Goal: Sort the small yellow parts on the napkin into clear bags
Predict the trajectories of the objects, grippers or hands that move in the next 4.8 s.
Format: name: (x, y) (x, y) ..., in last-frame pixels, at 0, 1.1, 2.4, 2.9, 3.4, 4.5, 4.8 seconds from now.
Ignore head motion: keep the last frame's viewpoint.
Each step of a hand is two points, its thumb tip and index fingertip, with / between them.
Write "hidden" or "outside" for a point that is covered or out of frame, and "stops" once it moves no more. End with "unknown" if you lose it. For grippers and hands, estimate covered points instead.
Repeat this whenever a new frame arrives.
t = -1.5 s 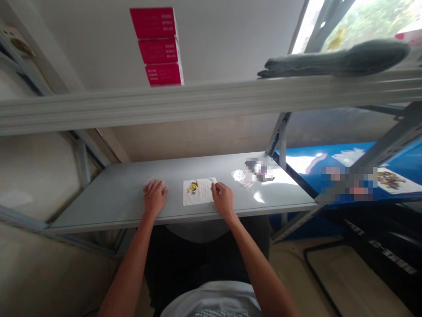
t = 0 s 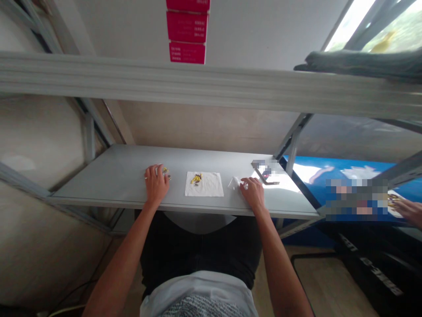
small clear plastic bag: hidden hidden (243, 179) (196, 183) (193, 183) stops
right hand: (244, 184)/(240, 181) (247, 177)/(245, 176) (255, 168)/(253, 172) (195, 183)/(196, 190) (199, 182)/(198, 179) (201, 185)/(199, 186) (201, 182)/(199, 183)

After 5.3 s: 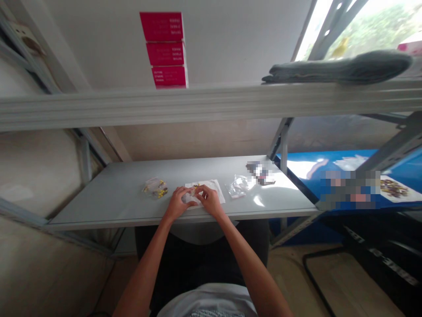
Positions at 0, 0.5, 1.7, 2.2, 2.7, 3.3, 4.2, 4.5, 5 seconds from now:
small clear plastic bag: (189, 196) (179, 190) (187, 193) (182, 196) (182, 197) (185, 197) (185, 198) (179, 196) (179, 193)
left hand: (199, 203)/(195, 190) (182, 188)/(182, 182) (194, 198)/(189, 184) (184, 188)/(183, 186) (185, 189)/(183, 188) (188, 191)/(188, 190) (188, 192)/(188, 191) (179, 187)/(179, 186) (176, 188)/(173, 184)
right hand: (195, 193)/(195, 193) (201, 194)/(196, 191) (197, 190)/(195, 193) (205, 188)/(201, 187) (201, 190)/(198, 190) (196, 189)/(194, 191) (192, 192)/(190, 198) (196, 188)/(189, 188) (195, 194)/(191, 193)

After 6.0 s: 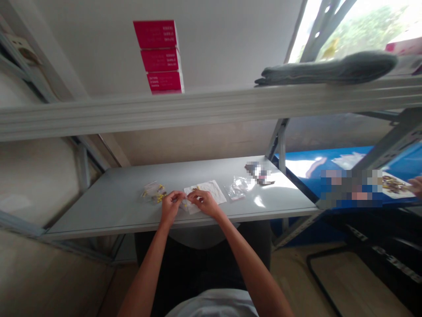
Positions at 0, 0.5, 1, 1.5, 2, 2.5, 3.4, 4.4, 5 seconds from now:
white paper napkin: (205, 195) (205, 195) (205, 195) (205, 195) (205, 195) (198, 203) stops
small clear plastic bag: (185, 203) (184, 196) (183, 198) (181, 194) (181, 200) (176, 199) (172, 203) (181, 200) (184, 200)
left hand: (185, 194)/(185, 195) (184, 191)/(183, 189) (183, 190)/(185, 190) (179, 191)/(176, 187) (182, 192)/(182, 192) (173, 190)/(174, 195) (173, 194)/(176, 198) (186, 191)/(186, 190) (187, 191)/(187, 191)
right hand: (190, 198)/(187, 201) (188, 189)/(187, 195) (187, 197)/(188, 198) (195, 197)/(193, 197) (195, 195)/(193, 196) (193, 199)/(190, 201) (208, 191)/(205, 193) (197, 190)/(196, 191) (188, 197)/(186, 199)

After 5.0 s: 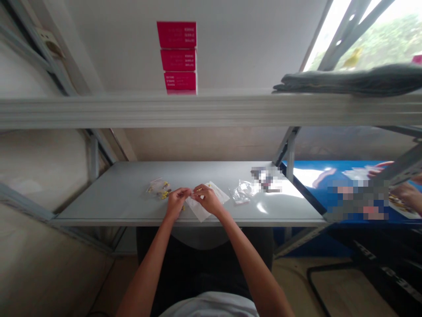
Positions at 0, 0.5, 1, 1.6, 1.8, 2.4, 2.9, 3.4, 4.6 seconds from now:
small clear plastic bag: (188, 199) (185, 199) (190, 196) (191, 194) (198, 190) (210, 189) (219, 189) stops
left hand: (191, 191)/(191, 191) (186, 188)/(186, 189) (189, 191)/(189, 190) (182, 187)/(185, 186) (183, 187)/(187, 186) (183, 196)/(181, 192) (184, 194)/(183, 194) (185, 190)/(185, 189) (195, 189)/(196, 189)
right hand: (191, 196)/(190, 199) (217, 193)/(212, 192) (198, 189)/(194, 184) (196, 188)/(191, 183) (201, 183)/(197, 180) (218, 186)/(214, 185) (228, 183)/(229, 184) (227, 183)/(228, 186) (225, 183)/(225, 187)

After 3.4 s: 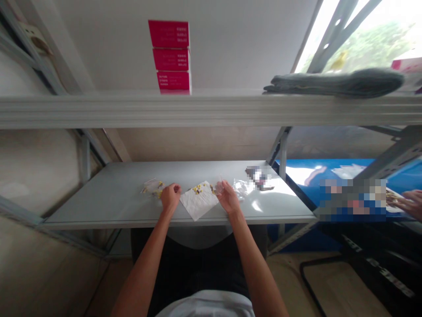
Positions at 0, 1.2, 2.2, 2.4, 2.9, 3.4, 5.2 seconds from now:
small clear plastic bag: (217, 188) (216, 187) (193, 207) (193, 207) (193, 207) (192, 207) hidden
left hand: (180, 190)/(181, 189) (191, 188)/(192, 189) (191, 196)/(191, 197) (191, 196)/(190, 199) (191, 195)/(190, 197) (191, 197)/(190, 199) (186, 202)/(185, 192)
right hand: (222, 182)/(223, 185) (220, 183)/(221, 186) (192, 197)/(192, 199) (192, 197)/(192, 202) (193, 196)/(192, 200) (193, 196)/(194, 204) unknown

